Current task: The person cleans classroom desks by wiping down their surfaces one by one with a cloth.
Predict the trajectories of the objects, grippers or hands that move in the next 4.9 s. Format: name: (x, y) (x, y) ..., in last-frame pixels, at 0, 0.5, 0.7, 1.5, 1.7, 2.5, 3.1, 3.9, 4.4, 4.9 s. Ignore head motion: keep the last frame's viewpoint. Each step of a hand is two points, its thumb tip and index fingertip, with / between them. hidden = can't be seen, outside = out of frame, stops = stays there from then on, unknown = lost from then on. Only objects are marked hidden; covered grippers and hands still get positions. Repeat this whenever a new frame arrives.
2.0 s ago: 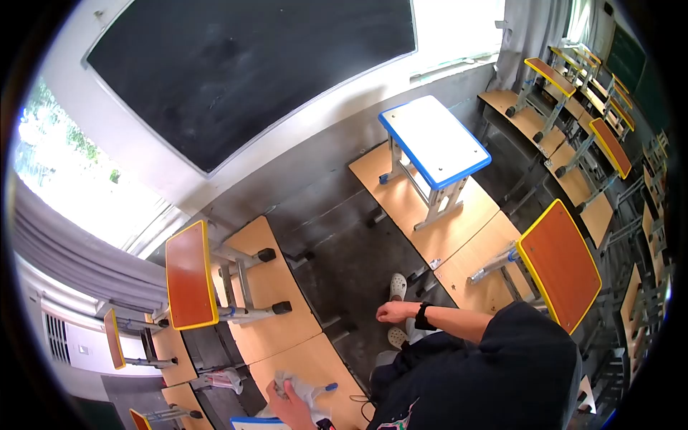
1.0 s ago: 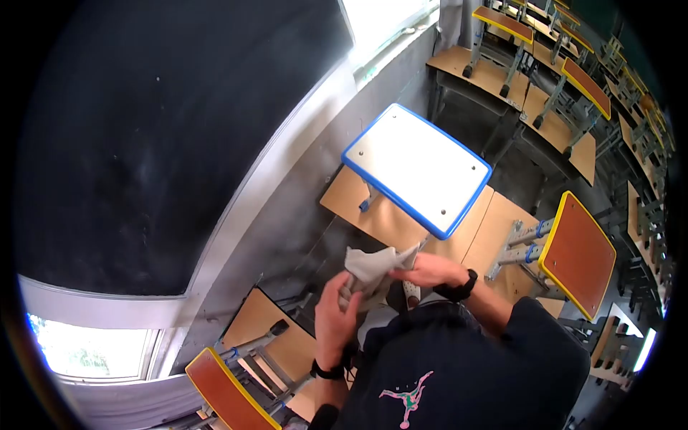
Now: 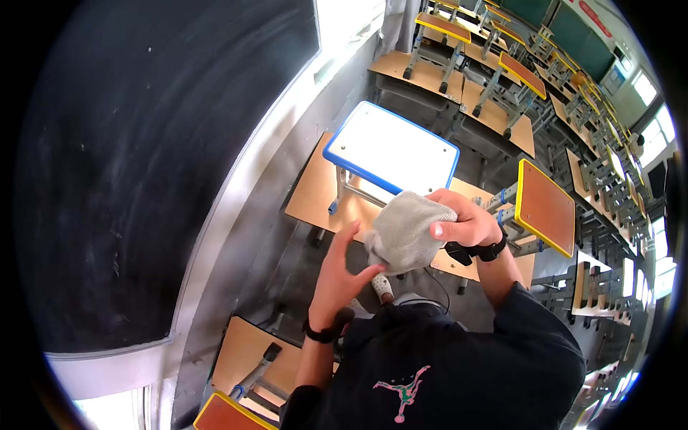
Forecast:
gray cleaning cloth: (406, 232) (345, 253) (324, 269) (363, 231) (386, 216) (463, 123) (503, 60) (483, 139) (421, 168) (421, 162)
left hand: (377, 260)/(363, 234) (324, 283)/(327, 249) (293, 289)/(282, 242) (324, 260)/(288, 215) (318, 238)/(292, 208) (352, 108)/(334, 79) outside (387, 174)/(381, 159) (373, 194)/(363, 186) (417, 187)/(401, 166)
right hand: (431, 228)/(412, 229) (364, 188)/(365, 196) (351, 229)/(351, 248) (410, 250)/(375, 223) (442, 204)/(415, 197) (508, 117)/(507, 103) (562, 48)/(549, 42) (522, 108)/(525, 92) (432, 122)/(420, 113) (426, 157)/(418, 126)

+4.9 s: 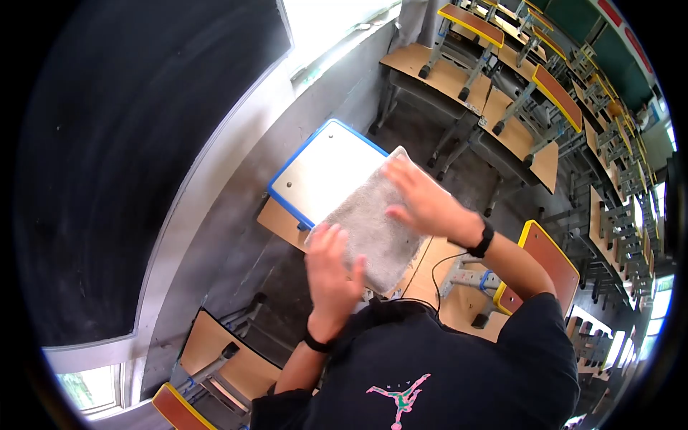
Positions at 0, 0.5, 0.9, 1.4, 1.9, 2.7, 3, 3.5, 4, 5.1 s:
gray cleaning cloth: (376, 223) (376, 218) (358, 204) (325, 182) (311, 175) (382, 237) (382, 223) (316, 179) (329, 217) (357, 200)
left hand: (361, 257)/(341, 232) (318, 203)/(305, 182) (263, 164)/(292, 162) (266, 185)/(286, 183) (265, 194)/(284, 181) (273, 190)/(290, 180) (277, 191)/(294, 183) (277, 191)/(294, 179) (280, 190)/(298, 183) (273, 197)/(287, 190)
right hand: (391, 211)/(387, 169) (377, 240)/(374, 196) (352, 228)/(349, 181) (324, 203)/(318, 157) (297, 185)/(296, 143) (378, 280)/(370, 232) (388, 243)/(384, 195) (317, 183)/(310, 143) (331, 259)/(311, 216) (367, 199)/(360, 161)

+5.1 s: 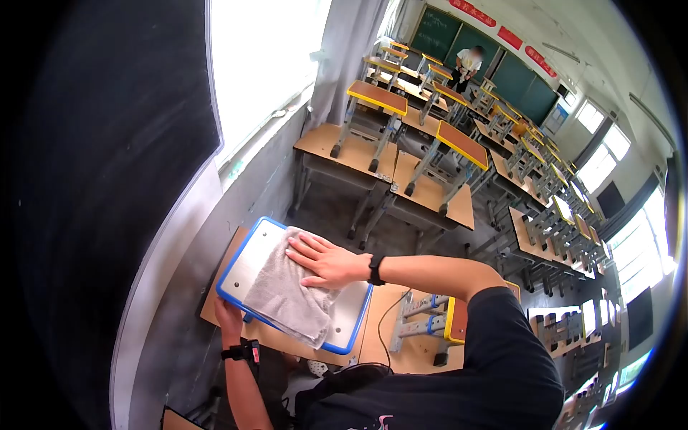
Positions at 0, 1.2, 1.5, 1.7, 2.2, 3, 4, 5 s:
gray cleaning cloth: (297, 286) (314, 293) (317, 304) (322, 313) (332, 356) (408, 413) (539, 389) (567, 329)
left hand: (216, 293)/(228, 284) (285, 348)/(290, 339) (301, 336)/(297, 327) (305, 340)/(301, 330) (320, 375)/(296, 359) outside/(406, 421) (520, 389)/(518, 390) (546, 330)/(549, 324)
right hand: (306, 284)/(293, 251) (333, 308)/(318, 272) (339, 334)/(332, 289) (345, 351)/(335, 305) (351, 365)/(342, 339) (409, 422)/(409, 408) (544, 394)/(548, 387) (579, 324)/(579, 320)

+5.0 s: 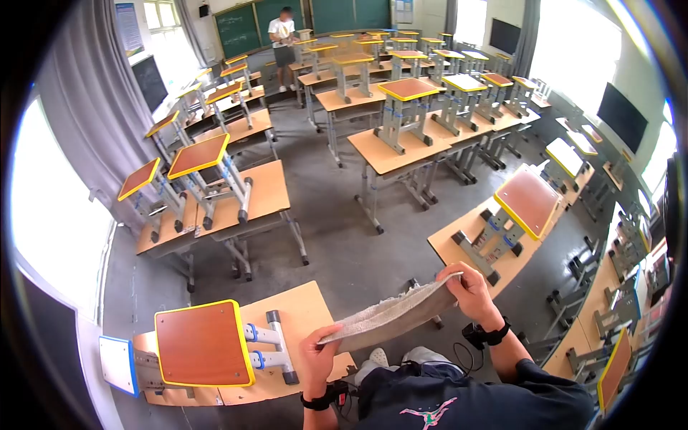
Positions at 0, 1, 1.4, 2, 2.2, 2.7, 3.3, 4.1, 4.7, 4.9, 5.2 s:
gray cleaning cloth: (391, 316) (332, 311) (269, 336) (221, 347) (221, 349) (224, 346) (224, 350) (224, 350) (224, 350) (223, 350) (209, 353)
left hand: (337, 335)/(335, 324) (338, 371)/(329, 367) (260, 402)/(243, 400) (253, 389)/(244, 390) (248, 374)/(225, 380) (256, 349)/(223, 355) (271, 366)/(231, 368) (327, 285)/(296, 289) (262, 359)/(232, 361) (248, 356)/(215, 357) (228, 363)/(199, 361)
right hand: (447, 277)/(440, 273) (339, 246)/(336, 249) (247, 258)/(230, 261) (233, 295)/(229, 300) (245, 308)/(226, 312) (257, 327)/(225, 338) (248, 302)/(210, 311) (375, 248)/(333, 261) (244, 289)/(219, 291) (244, 329)/(217, 331) (227, 339)/(201, 339)

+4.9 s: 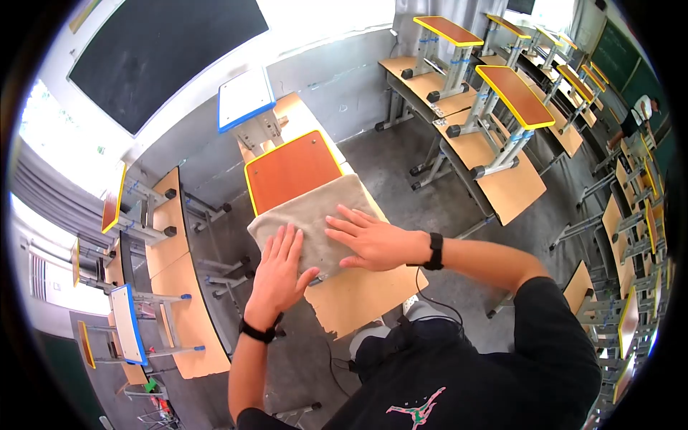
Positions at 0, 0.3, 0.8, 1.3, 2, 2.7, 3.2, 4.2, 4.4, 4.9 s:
gray cleaning cloth: (314, 227) (306, 205) (292, 160) (297, 162) (323, 238) (296, 179) (305, 152) (295, 225) (318, 215) (314, 171)
left hand: (314, 270)/(298, 232) (299, 241)/(288, 205) (284, 178)/(274, 154) (292, 192)/(283, 166) (330, 286)/(318, 256) (298, 258)/(275, 236) (310, 276)/(286, 260) (303, 275)/(271, 257) (317, 276)/(286, 256) (332, 277)/(300, 259)
right hand: (345, 262)/(331, 228) (327, 236)/(315, 200) (298, 173)/(294, 146) (309, 187)/(300, 161) (348, 280)/(331, 254) (297, 189)/(287, 169) (316, 160)/(308, 142) (308, 285)/(285, 262) (338, 260)/(318, 236) (325, 174)/(317, 149)

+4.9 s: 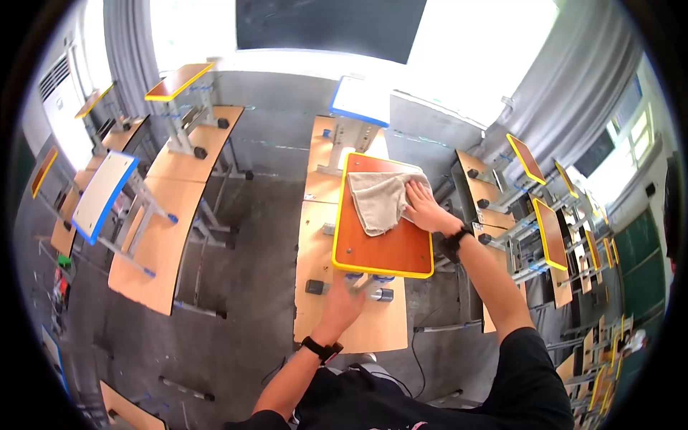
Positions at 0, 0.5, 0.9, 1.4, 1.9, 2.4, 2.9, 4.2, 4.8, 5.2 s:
gray cleaning cloth: (387, 199) (352, 180) (371, 171) (409, 189) (389, 236) (375, 213) (379, 169) (385, 236) (450, 358) (503, 372)
left hand: (366, 293)/(346, 262) (357, 295)/(349, 270) (357, 297)/(349, 270) (364, 290)/(354, 269) (364, 290)/(355, 270) (361, 287)/(356, 274) (353, 280)/(348, 259) (354, 280)/(352, 267) (405, 372)/(416, 350) (480, 347)/(483, 346)
right hand: (406, 207)/(410, 185) (350, 187)/(350, 164) (380, 184)/(385, 166) (416, 226)/(421, 206) (370, 297)/(379, 269) (322, 258)/(348, 221) (321, 186)/(352, 163) (392, 293)/(397, 268) (494, 340)/(479, 332) (532, 375)/(529, 354)

